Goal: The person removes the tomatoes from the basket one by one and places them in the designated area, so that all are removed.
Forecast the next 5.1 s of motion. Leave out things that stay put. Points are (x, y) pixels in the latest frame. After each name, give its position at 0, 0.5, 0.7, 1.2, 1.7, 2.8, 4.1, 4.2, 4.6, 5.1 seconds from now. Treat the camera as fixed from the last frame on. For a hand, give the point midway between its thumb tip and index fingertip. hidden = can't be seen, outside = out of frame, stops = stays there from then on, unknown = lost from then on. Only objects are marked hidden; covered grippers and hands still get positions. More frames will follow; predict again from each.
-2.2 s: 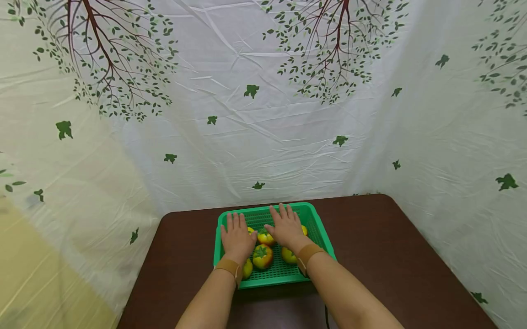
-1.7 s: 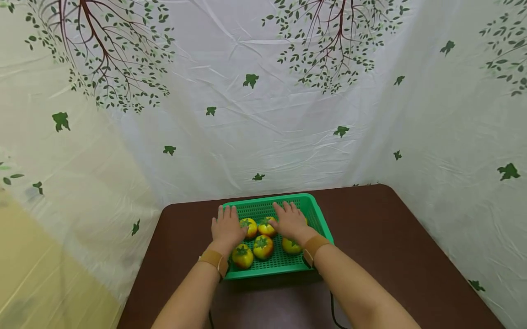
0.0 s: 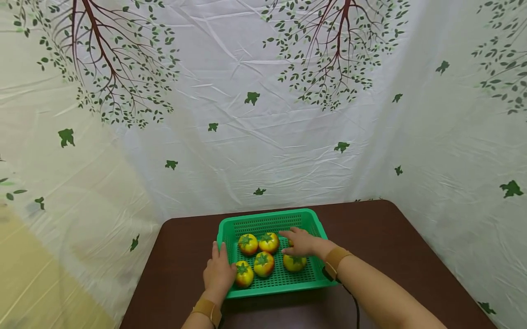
yellow-red tomato: (298, 240) (298, 240) (298, 240) (298, 240) (294, 240) (292, 241) (306, 209) (309, 208) (319, 207) (328, 211)
right hand: (289, 240) (297, 218) (295, 217) (293, 221) (297, 234) (297, 238) (310, 206) (314, 205) (324, 204) (333, 208)

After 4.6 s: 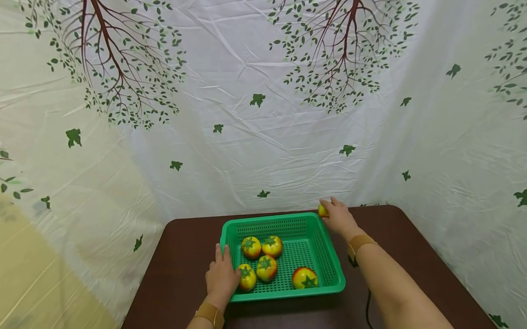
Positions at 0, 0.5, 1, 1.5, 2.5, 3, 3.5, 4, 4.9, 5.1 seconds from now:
yellow-red tomato: (324, 210) (333, 214) (339, 222) (337, 230) (337, 239) stops
right hand: (329, 208) (338, 212) (343, 219) (342, 227) (343, 235) (343, 235) (344, 232) (343, 224) (309, 205) (301, 208)

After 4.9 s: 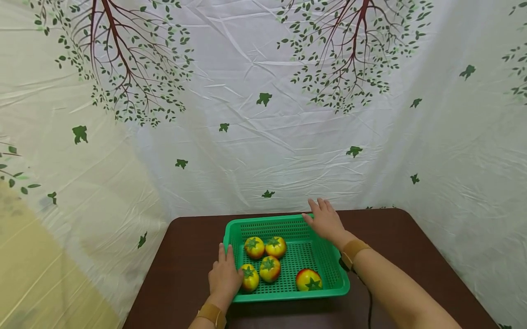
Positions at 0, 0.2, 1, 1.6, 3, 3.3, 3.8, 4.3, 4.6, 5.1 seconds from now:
yellow-red tomato: (270, 269) (270, 269) (270, 269) (270, 269) (270, 274) (270, 274) (271, 272) (275, 259) (277, 249) (287, 235)
right hand: (315, 206) (306, 210) (279, 237) (276, 254) (276, 270) (277, 271) (279, 268) (282, 256) (285, 246) (295, 234)

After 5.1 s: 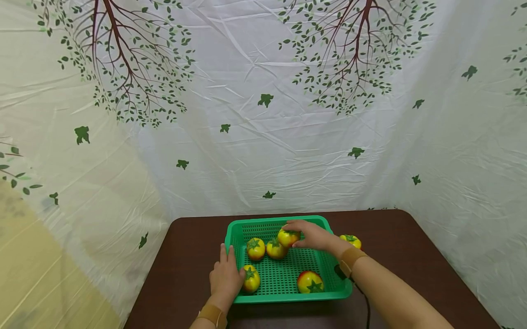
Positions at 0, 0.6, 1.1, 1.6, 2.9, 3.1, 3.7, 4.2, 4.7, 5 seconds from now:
yellow-red tomato: (288, 237) (308, 224) (329, 218) (346, 217) (367, 239) stops
right hand: (296, 236) (315, 223) (334, 217) (351, 216) (373, 237) stops

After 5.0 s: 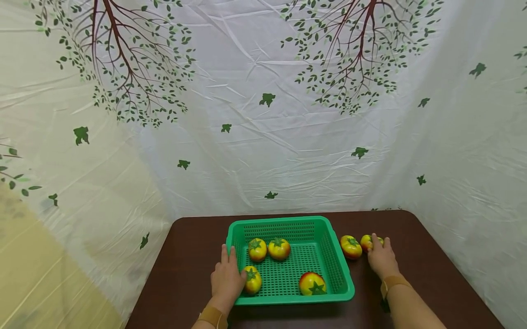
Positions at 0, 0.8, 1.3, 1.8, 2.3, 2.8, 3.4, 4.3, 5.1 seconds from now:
right hand: (378, 238) (378, 237) (377, 235) (375, 229) (348, 210) (325, 210) (305, 229) (300, 270) (308, 282)

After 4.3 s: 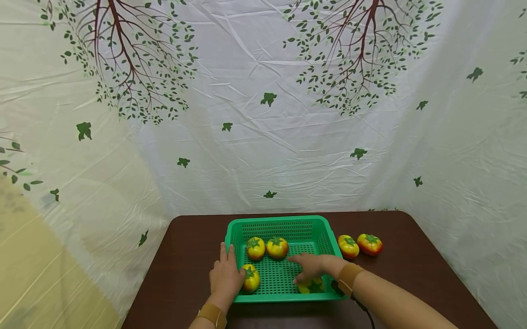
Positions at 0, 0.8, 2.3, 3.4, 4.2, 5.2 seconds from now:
yellow-red tomato: (310, 284) (308, 283) (311, 250) (363, 241) (364, 261) (359, 270)
right hand: (299, 269) (307, 280) (313, 250) (363, 240) (365, 259) (361, 268)

